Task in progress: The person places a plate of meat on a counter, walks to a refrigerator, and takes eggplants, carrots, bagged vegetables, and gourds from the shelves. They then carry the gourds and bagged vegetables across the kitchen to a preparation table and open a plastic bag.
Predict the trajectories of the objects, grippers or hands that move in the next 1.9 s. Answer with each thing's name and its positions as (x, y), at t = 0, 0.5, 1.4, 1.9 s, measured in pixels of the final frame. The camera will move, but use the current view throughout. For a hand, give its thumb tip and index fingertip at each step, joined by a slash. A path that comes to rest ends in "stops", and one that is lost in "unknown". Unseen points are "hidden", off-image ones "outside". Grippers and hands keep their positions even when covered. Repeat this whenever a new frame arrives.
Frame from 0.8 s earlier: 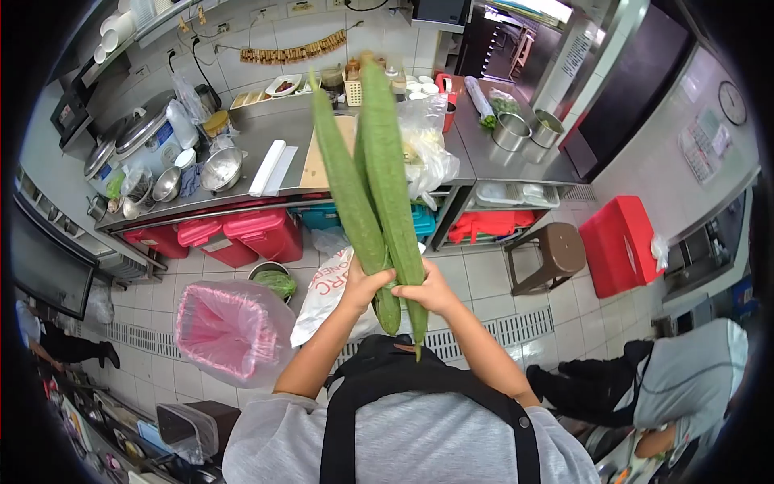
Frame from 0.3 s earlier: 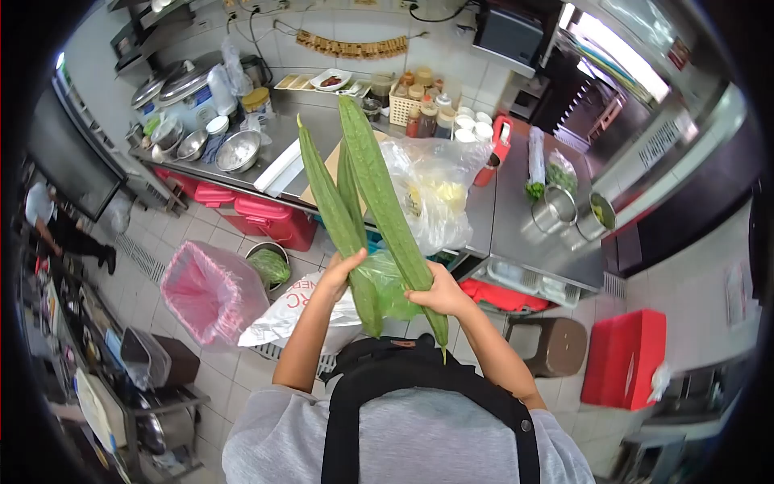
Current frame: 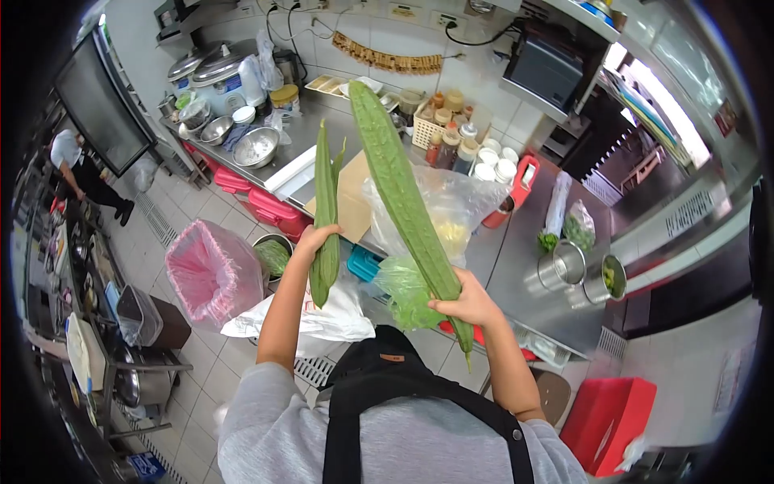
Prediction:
long green gourd: (409, 215) (417, 192) (361, 164) (361, 164)
pair of long green gourds: (325, 218) (340, 167) (336, 163) (353, 154)
green plastic bag: (408, 290) (403, 225) (443, 243) (428, 205)
left hand: (341, 227)/(336, 228) (347, 184)/(320, 172) (342, 163)/(324, 161) (417, 210)/(409, 184)
right hand: (432, 305)/(432, 283) (419, 216)/(416, 210) (468, 227)/(465, 224) (432, 225)/(436, 213)

